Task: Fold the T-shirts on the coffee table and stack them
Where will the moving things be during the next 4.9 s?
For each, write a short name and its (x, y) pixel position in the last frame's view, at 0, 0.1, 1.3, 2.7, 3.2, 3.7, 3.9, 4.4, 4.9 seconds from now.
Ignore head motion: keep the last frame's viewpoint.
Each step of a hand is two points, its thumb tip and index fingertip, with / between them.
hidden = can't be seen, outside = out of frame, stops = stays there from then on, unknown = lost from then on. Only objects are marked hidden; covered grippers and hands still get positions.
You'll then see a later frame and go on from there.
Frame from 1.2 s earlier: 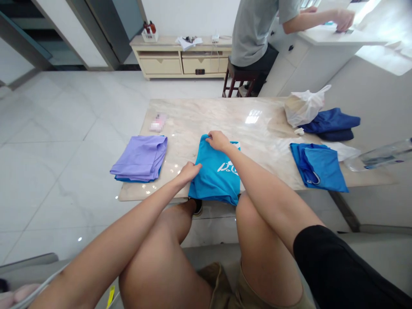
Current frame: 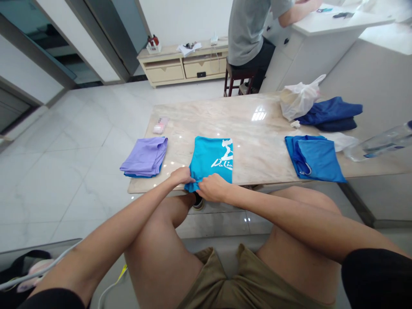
turquoise T-shirt with white print: (212, 163) (212, 162) (208, 166) (212, 168) (212, 166) (211, 166) (213, 167) (214, 132) (214, 140)
left hand: (196, 182)/(190, 181) (194, 181)/(188, 179) (198, 143)/(192, 140) (197, 166)/(195, 168) (194, 172)/(190, 172) (201, 152)/(198, 157) (208, 159)/(201, 159) (193, 130)/(187, 132) (191, 124)/(179, 131)
right hand: (198, 189)/(203, 191) (206, 184)/(210, 188) (240, 162)/(238, 165) (198, 162)/(197, 160) (229, 150)/(230, 152) (225, 162)/(232, 167) (226, 161)/(231, 165) (242, 128)/(240, 129) (245, 118)/(248, 126)

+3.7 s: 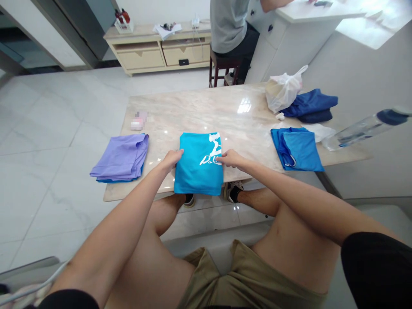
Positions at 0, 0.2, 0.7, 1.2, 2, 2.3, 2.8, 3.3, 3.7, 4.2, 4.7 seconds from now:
turquoise T-shirt with white print: (200, 164) (201, 165) (200, 129) (201, 138) (205, 166) (203, 166) (204, 167) (205, 167) (208, 168) (235, 150) (405, 149)
left hand: (187, 150)/(185, 155) (195, 157)/(188, 157) (175, 127)/(168, 129) (172, 120)/(158, 128) (184, 157)/(182, 159) (208, 174)/(206, 156) (179, 189)/(185, 170) (196, 181)/(195, 159) (195, 173)/(192, 161) (211, 164)/(208, 148) (271, 166)/(265, 151)
right hand: (214, 160)/(221, 164) (215, 158)/(220, 162) (230, 123)/(228, 124) (233, 113)/(236, 121) (229, 153)/(227, 153) (213, 176)/(205, 161) (232, 174)/(224, 167) (209, 155)/(209, 145) (213, 160)/(213, 155) (241, 136)/(241, 128) outside

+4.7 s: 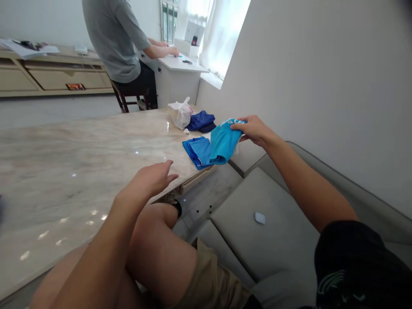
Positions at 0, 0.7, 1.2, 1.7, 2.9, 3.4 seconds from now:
turquoise T-shirt with white print: (224, 142) (200, 151) stops
lavender T-shirt with colorful print: outside outside outside outside outside (109, 164)
left hand: (173, 175)/(170, 164) (159, 178)/(154, 171) (149, 185)/(143, 181) (131, 196)/(124, 195) outside (42, 147)/(58, 157)
right hand: (225, 129)/(228, 125) (215, 161)/(217, 159) (192, 152)/(196, 144) (170, 159)/(171, 152) (94, 185)/(93, 176) (116, 170)/(110, 152)

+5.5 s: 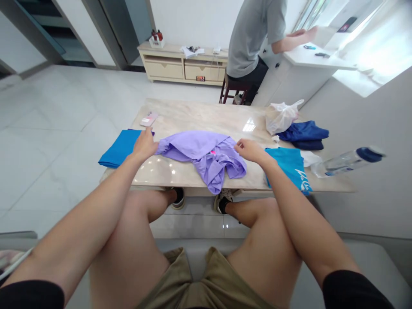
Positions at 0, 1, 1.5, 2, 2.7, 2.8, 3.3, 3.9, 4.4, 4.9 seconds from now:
lavender T-shirt with colorful print: (203, 155) (214, 177) (214, 172) (223, 176) (215, 177) (214, 177) (213, 173) (205, 161) (208, 156) (207, 152)
left hand: (161, 141)/(154, 131) (214, 176)/(220, 167) (197, 181)/(198, 177) unknown
right hand: (234, 145)/(236, 149) (235, 160)/(240, 159) (229, 173)/(231, 172) (262, 159)/(264, 158) (239, 176)/(242, 180) (239, 176)/(241, 178) (229, 177)/(239, 166) (225, 146)/(229, 138) (226, 132)/(229, 125) unknown

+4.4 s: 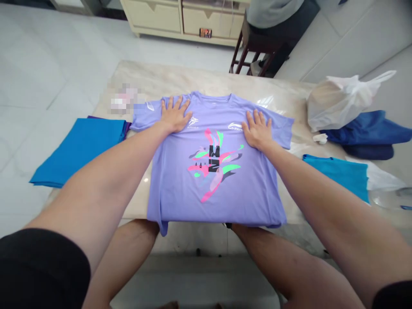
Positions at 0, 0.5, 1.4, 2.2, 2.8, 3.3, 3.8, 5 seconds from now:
lavender T-shirt with colorful print: (214, 160) (214, 160) (213, 131) (211, 153) (213, 134) (215, 104) (211, 148) (212, 157)
left hand: (189, 115)/(186, 100) (165, 189)/(169, 167) (177, 120)/(175, 108) (170, 186)/(170, 164) (180, 144)/(177, 129) (190, 114)/(186, 102) (170, 177)/(169, 158) (164, 180)/(168, 162)

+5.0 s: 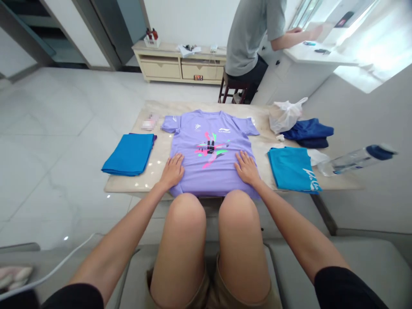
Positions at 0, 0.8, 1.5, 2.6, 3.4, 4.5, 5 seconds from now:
lavender T-shirt with colorful print: (211, 152) (214, 153) (214, 155) (215, 169) stops
left hand: (181, 167)/(182, 157) (161, 211)/(168, 211) (167, 196)/(165, 198) unknown
right hand: (236, 163)/(236, 154) (238, 168)/(238, 158) (240, 170)/(239, 160) (255, 175)/(250, 171) (262, 146)/(266, 146) (265, 143)/(266, 142) (248, 143)/(246, 144)

